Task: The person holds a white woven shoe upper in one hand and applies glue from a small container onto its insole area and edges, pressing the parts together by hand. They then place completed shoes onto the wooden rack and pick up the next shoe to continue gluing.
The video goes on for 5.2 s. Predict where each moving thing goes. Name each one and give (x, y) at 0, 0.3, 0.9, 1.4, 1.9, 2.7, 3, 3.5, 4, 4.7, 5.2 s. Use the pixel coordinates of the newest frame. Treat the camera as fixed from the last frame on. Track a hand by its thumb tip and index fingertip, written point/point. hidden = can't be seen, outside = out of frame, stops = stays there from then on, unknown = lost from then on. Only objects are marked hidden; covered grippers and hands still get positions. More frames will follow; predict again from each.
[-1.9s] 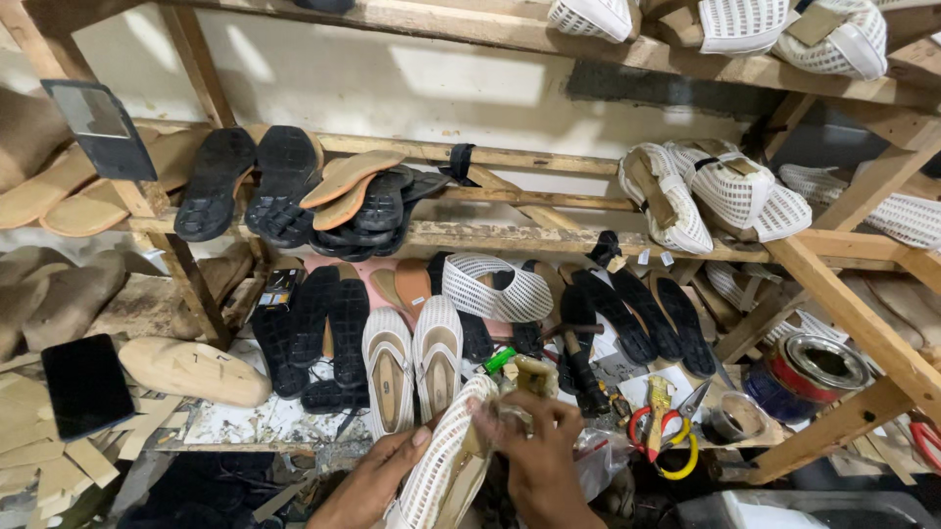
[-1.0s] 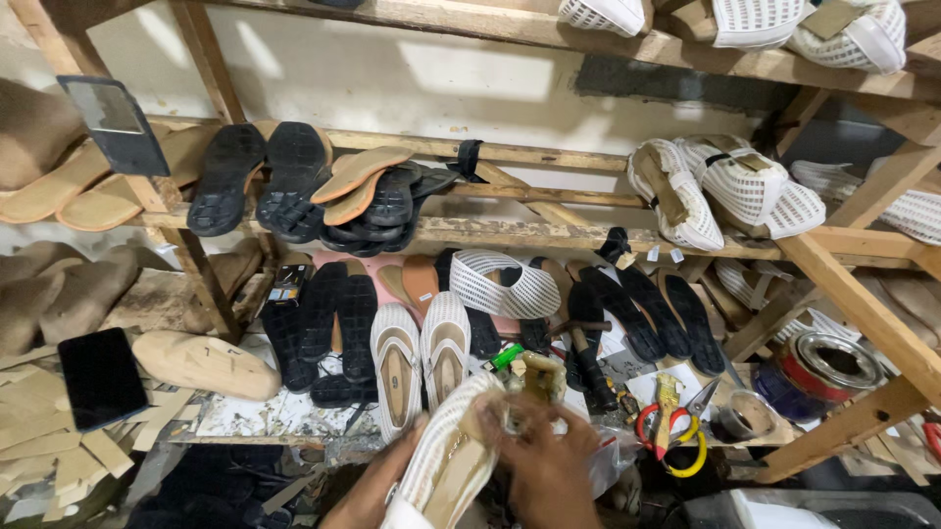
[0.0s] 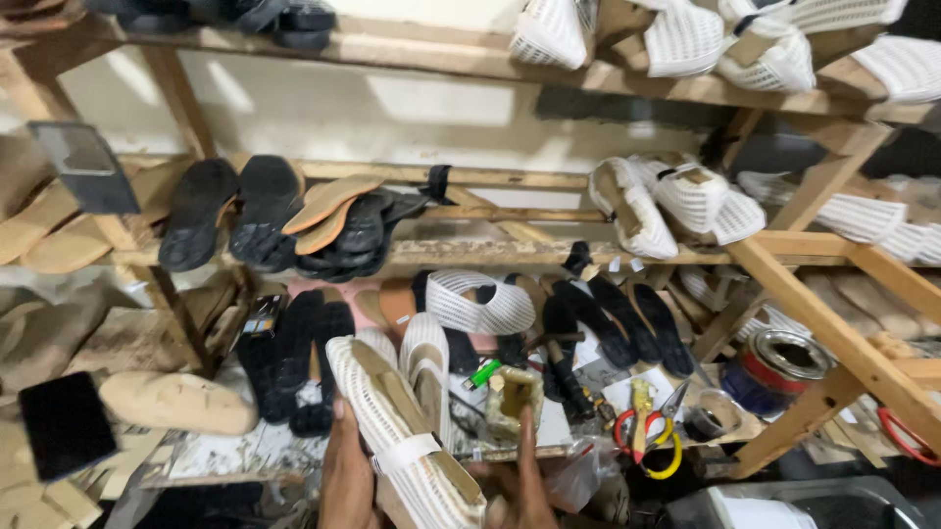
white woven shoe on last: (400, 438) (435, 421) (565, 217) stops
white woven shoe on last: (376, 350) (376, 350) (376, 350) (346, 398) (338, 411) (363, 464) (358, 469) (392, 466) (422, 452) (455, 439) (458, 441)
left hand: (337, 402)/(361, 379) (370, 382)/(370, 342) (400, 451)/(415, 437) (406, 427)/(367, 404) (345, 430)/(354, 411) (369, 467)/(405, 447) (348, 464)/(378, 446) (363, 456)/(392, 448) (399, 444)/(413, 426) (434, 427)/(442, 404) (450, 424)/(449, 402)
right hand: (492, 474)/(528, 410) (502, 490)/(555, 416) (582, 229)/(659, 214) (487, 423)/(510, 366) (440, 433)/(469, 382) (433, 423)/(488, 374) (499, 398)/(514, 356) (507, 408)/(512, 392) (527, 405)/(531, 413) (498, 451)/(484, 386) (504, 460)/(487, 394)

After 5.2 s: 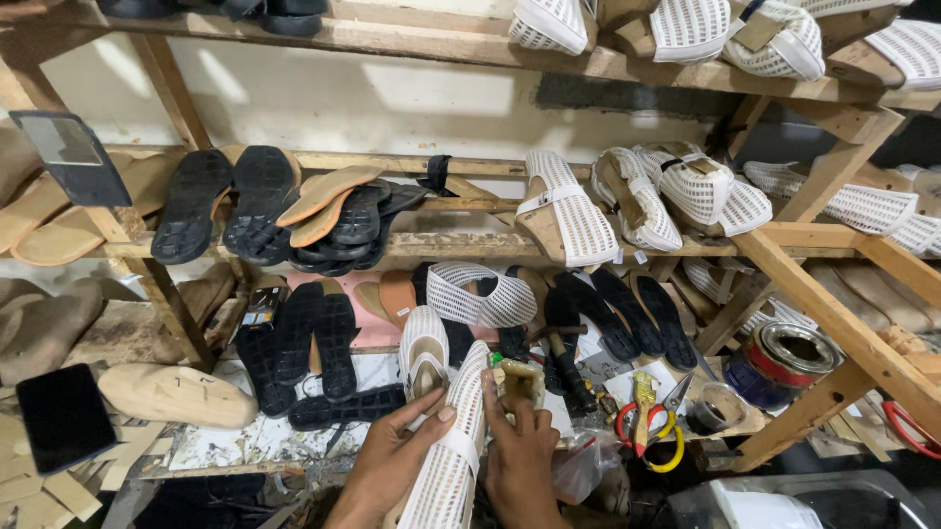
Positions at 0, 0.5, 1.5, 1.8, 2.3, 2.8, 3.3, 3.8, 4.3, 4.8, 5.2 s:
white woven shoe on last: (450, 445) (446, 451) (433, 447) (440, 459) (428, 454) (424, 437) (432, 440) (429, 441) (431, 445) (417, 444) (410, 443)
left hand: (450, 418)/(449, 395) (441, 419)/(451, 401) (428, 418)/(432, 396) (429, 435)/(445, 414) (418, 411)/(440, 409) (404, 409)/(420, 394) (427, 412)/(425, 386) (426, 410)/(420, 387) (410, 417)/(436, 423) (398, 410)/(427, 420) (393, 409)/(422, 408)
right hand: (504, 453)/(487, 388) (516, 431)/(491, 384) (467, 488)/(449, 478) (521, 421)/(483, 387) (465, 485)/(439, 468) (518, 394)/(521, 387) (486, 497)/(453, 443) (477, 496)/(451, 480) (471, 468)/(455, 447) (495, 473)/(445, 448) (496, 443)/(482, 414)

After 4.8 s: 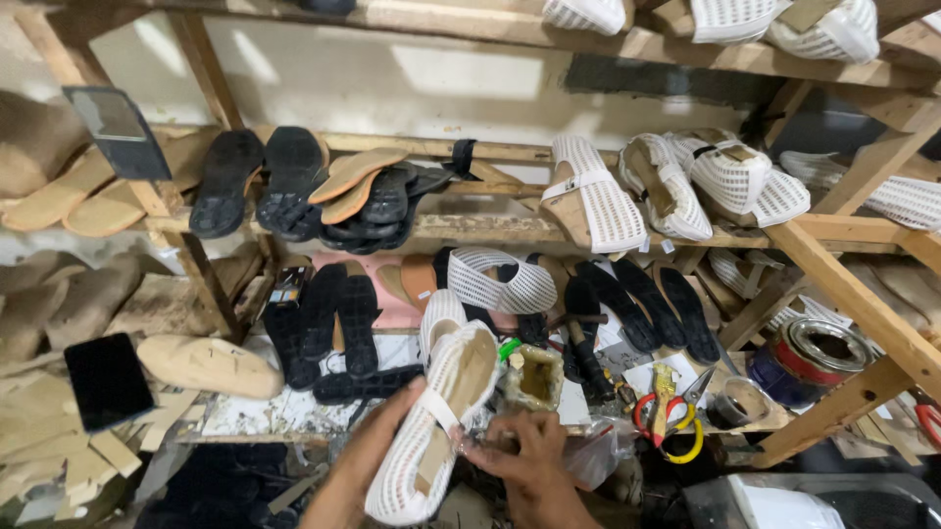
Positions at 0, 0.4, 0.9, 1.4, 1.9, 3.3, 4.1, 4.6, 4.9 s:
white woven shoe on last: (435, 423) (428, 422) (439, 417) (452, 402) (445, 408) (430, 391) (451, 434) (492, 413) (489, 403)
left hand: (417, 389)/(445, 400) (413, 388)/(440, 389) (425, 386)/(446, 378) (444, 367)/(448, 357) (440, 372)/(443, 359) (436, 428)/(434, 400) (418, 428)/(436, 398) (466, 437)/(475, 394) (470, 423)/(478, 382)
right hand: (511, 455)/(462, 427) (512, 426)/(499, 397) (524, 390)/(534, 374) (496, 479)/(474, 425) (495, 469)/(466, 437) (449, 413)/(494, 332) (547, 363)/(520, 381) (530, 444)/(547, 416) (530, 433)/(512, 399)

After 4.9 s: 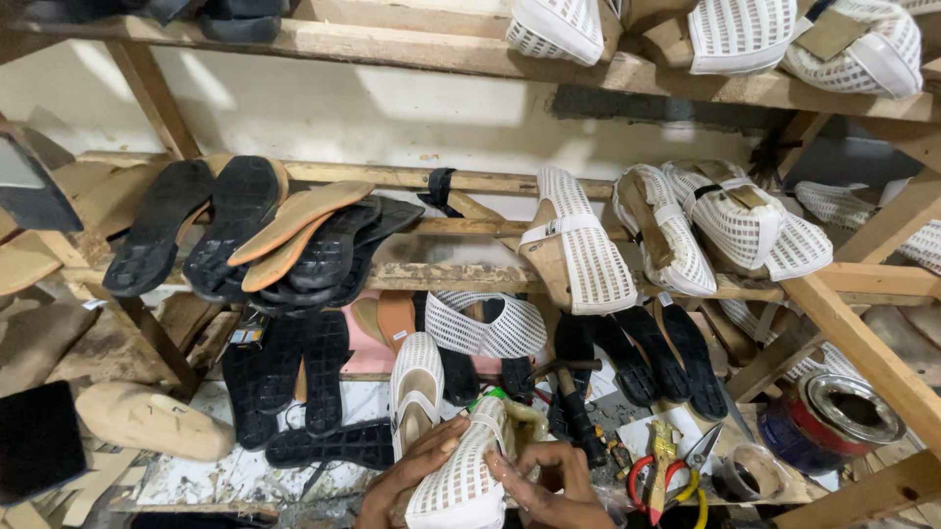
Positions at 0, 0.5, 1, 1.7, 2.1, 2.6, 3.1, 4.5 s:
white woven shoe on last: (462, 473) (465, 449) (437, 445) (448, 449) (451, 459) (442, 473) (431, 459) (437, 484)
left hand: (439, 497)/(450, 447) (424, 470)/(451, 420) (427, 478)/(426, 411) (428, 423)/(446, 395) (430, 428)/(449, 407) (423, 432)/(454, 430) (401, 446)/(423, 420) (419, 459)/(431, 418)
right hand: (512, 500)/(489, 465) (520, 463)/(493, 452) (480, 473)/(461, 460) (492, 451)/(471, 434) (495, 474)/(465, 451) (499, 476)/(459, 443) (508, 448)/(522, 418) (521, 493)/(484, 450)

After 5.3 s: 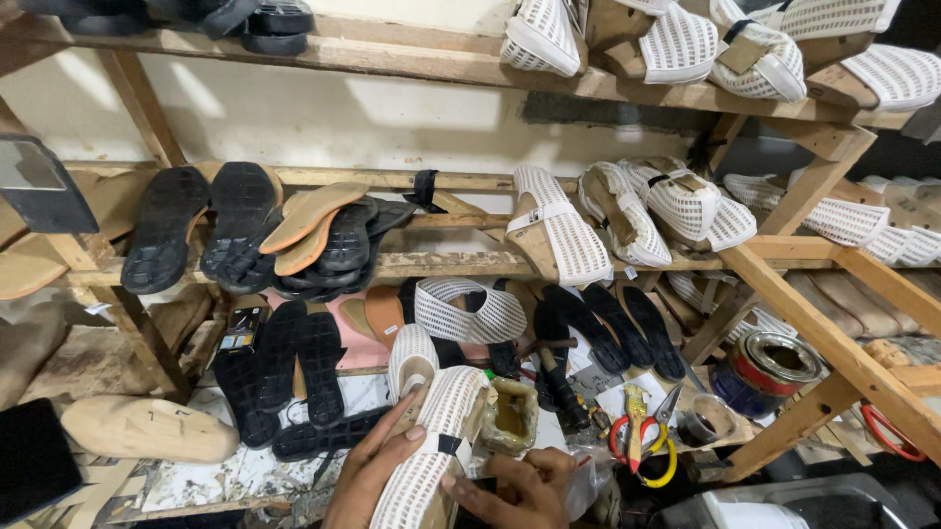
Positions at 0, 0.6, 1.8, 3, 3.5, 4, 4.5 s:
white woven shoe on last: (432, 453) (409, 465) (404, 444) (436, 437) (437, 436) (435, 454) (415, 446)
left hand: (416, 430)/(421, 397) (391, 431)/(424, 434) (372, 427)/(409, 417) (415, 421)/(407, 396) (419, 417)/(410, 391) (413, 432)/(427, 410) (397, 427)/(417, 408)
right hand: (470, 493)/(452, 472) (473, 475)/(457, 444) (512, 412)/(510, 404) (485, 466)/(461, 419) (482, 477)/(463, 443) (531, 437)/(500, 395) (486, 452)/(475, 422)

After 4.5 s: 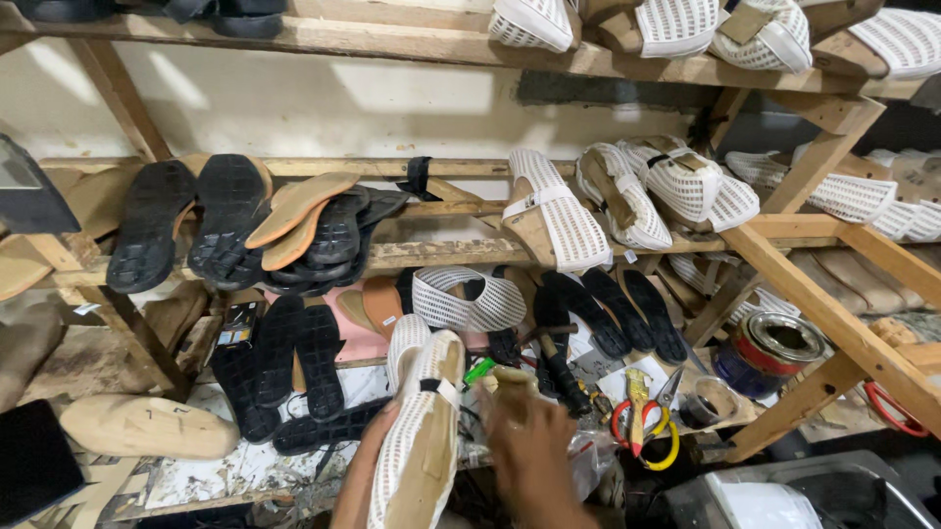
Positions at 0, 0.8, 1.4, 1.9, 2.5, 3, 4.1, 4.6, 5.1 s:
white woven shoe on last: (418, 435) (437, 422) (438, 422) (440, 435) (421, 428) (442, 430) (443, 431) (431, 429) (432, 423)
left hand: (399, 417)/(418, 397) (412, 403)/(407, 376) (417, 402)/(410, 374) (420, 408)/(417, 381) (398, 409)/(383, 393) (423, 404)/(412, 383) (425, 398)/(409, 377) (415, 388)/(406, 383) (419, 384)/(387, 383)
right hand: (488, 440)/(476, 410) (482, 465)/(450, 430) (455, 488)/(440, 477) (461, 490)/(444, 473) (515, 409)/(513, 406) (484, 474)/(461, 434) (479, 460)/(460, 426) (478, 459)/(464, 436) (507, 415)/(500, 401)

